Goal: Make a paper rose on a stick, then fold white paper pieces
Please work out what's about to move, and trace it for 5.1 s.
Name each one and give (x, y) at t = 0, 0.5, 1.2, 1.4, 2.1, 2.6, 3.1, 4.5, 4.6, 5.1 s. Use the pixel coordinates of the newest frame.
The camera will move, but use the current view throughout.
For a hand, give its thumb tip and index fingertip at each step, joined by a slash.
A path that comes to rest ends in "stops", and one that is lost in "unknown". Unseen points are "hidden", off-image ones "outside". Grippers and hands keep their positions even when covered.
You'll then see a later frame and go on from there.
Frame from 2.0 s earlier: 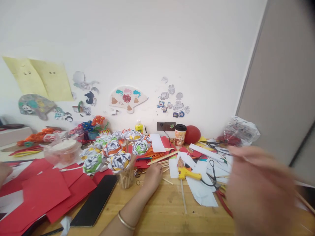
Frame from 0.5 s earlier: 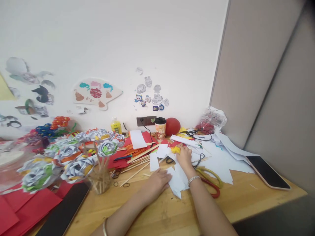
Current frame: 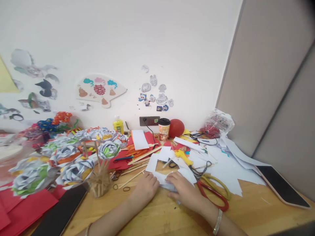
small white paper piece: (165, 182) (154, 185) (146, 193) (147, 194) (147, 195) (151, 196) (143, 192) (152, 189) stops
left hand: (158, 183)/(157, 188) (146, 189)/(146, 194) (159, 229)/(164, 219) (156, 223)/(160, 209) (155, 223)/(159, 208) outside/(158, 209) (149, 233)/(147, 205) (152, 202)/(154, 209) (153, 202)/(153, 205) (152, 198)/(153, 202)
right hand: (169, 194)/(164, 183) (162, 188)/(159, 179) (157, 196)/(155, 201) (158, 193)/(155, 198) (155, 191)/(155, 199) (160, 200)/(154, 190) (160, 197)/(156, 190) (159, 204)/(158, 204) (157, 203)/(158, 201) (158, 200)/(159, 199)

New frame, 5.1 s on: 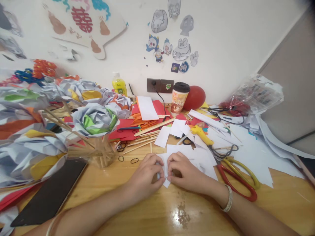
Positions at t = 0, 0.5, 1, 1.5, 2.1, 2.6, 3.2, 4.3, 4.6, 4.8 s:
small white paper piece: (165, 170) (165, 170) (165, 170) (166, 171) (165, 168) (167, 163) (170, 177) (164, 176) stops
left hand: (162, 176)/(163, 180) (164, 176)/(163, 176) (163, 176)/(163, 176) (164, 177)/(163, 177) (154, 162)/(160, 161) (153, 167)/(163, 164) (161, 178)/(168, 179) (159, 181)/(161, 185) (160, 182)/(160, 186) (160, 187)/(163, 192)
right hand: (169, 178)/(171, 178) (170, 174)/(171, 178) (166, 183)/(172, 178) (174, 175)/(174, 174) (172, 183)/(168, 172) (180, 166)/(172, 161) (175, 167)/(166, 167) (173, 179)/(170, 187) (170, 180)/(171, 189) (170, 185)/(171, 187)

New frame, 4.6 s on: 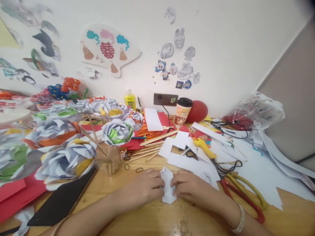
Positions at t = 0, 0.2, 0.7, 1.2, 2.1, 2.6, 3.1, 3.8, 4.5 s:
small white paper piece: (168, 186) (167, 187) (167, 185) (168, 184) (168, 183) (168, 183) (172, 181) (167, 174) (166, 172)
left hand: (164, 193)/(163, 198) (164, 198)/(166, 203) (166, 194)/(167, 196) (166, 190)/(166, 194) (166, 191)/(163, 193) (165, 189)/(160, 189) (161, 183)/(166, 180) (161, 178)/(158, 184) (158, 171)/(157, 175)
right hand: (174, 192)/(174, 201) (174, 197)/(175, 199) (171, 196)/(173, 194) (172, 193)/(174, 193) (169, 199)/(171, 187) (169, 200)/(169, 178) (182, 193)/(171, 172) (176, 178)/(178, 185) (173, 173)/(176, 177)

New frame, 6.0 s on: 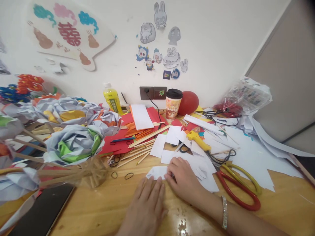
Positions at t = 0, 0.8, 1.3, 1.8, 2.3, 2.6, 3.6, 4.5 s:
small white paper piece: (158, 173) (158, 173) (159, 173) (154, 181) (159, 187) (161, 187) (156, 178) (157, 182)
left hand: (167, 203)/(165, 187) (164, 200)/(165, 185) (159, 202)/(154, 183) (156, 199)/(154, 175) (152, 202)/(165, 186) (152, 195)/(167, 187) (151, 181)/(149, 186) (150, 184)/(147, 187)
right hand: (168, 173)/(170, 178) (169, 172)/(170, 178) (171, 173)/(170, 175) (164, 196)/(160, 197) (172, 177)/(163, 180) (167, 180)/(164, 184) (166, 177)/(165, 181) (165, 183)/(166, 187)

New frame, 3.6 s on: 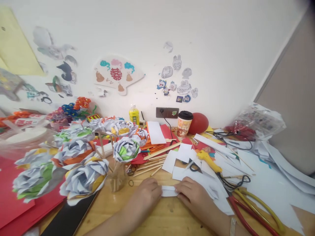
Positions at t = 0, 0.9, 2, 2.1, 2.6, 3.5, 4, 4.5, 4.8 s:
small white paper piece: (169, 191) (169, 196) (169, 198) (169, 198) (169, 198) (167, 200) stops
red and white paper rose: hidden (72, 182) (72, 182) (72, 182) (72, 182) (72, 182) (69, 181) (90, 220) (108, 220)
left hand: (164, 193)/(161, 198) (163, 197)/(159, 199) (164, 201)/(161, 199) (164, 201)/(162, 199) (164, 202)/(161, 199) (42, 230)/(20, 234) (37, 229)/(28, 218) outside/(38, 231) (83, 235)/(80, 220)
right hand: (177, 192)/(176, 196) (177, 197)/(177, 202) (177, 200)/(175, 201) (177, 199)/(175, 201) (176, 200)/(175, 202) (98, 224)/(92, 211) (68, 185)/(76, 176) (97, 226)/(90, 206) (115, 225)/(111, 208)

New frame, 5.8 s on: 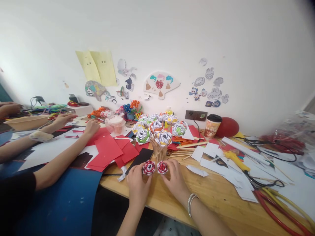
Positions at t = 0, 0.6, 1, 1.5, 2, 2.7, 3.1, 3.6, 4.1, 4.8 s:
small white paper piece: (197, 170) (197, 170) (197, 170) (197, 170) (197, 170) (195, 168) (194, 167) (196, 167) (196, 165) (195, 164)
red and white paper rose: (149, 168) (107, 143) (107, 140) stops
red and white paper rose: (162, 168) (158, 166) (159, 165) (127, 147) (113, 146) (114, 147) hidden hidden hidden hidden
left hand: (149, 172)/(146, 164) (111, 144)/(102, 143) (150, 164)/(146, 151) (130, 147)/(126, 141) (115, 146)/(112, 144) (192, 170)/(191, 164) (189, 169)/(189, 167) (191, 167)/(187, 169) (189, 163)/(188, 166) (192, 166)/(195, 166)
right hand: (165, 174)/(162, 163) (161, 174)/(159, 163) (163, 171)/(159, 160) (180, 166)/(178, 153) (206, 166)/(204, 157) (200, 171)/(199, 169) (199, 174)/(197, 169) (201, 170)/(201, 172) (202, 168)/(203, 171) (201, 168)/(197, 168)

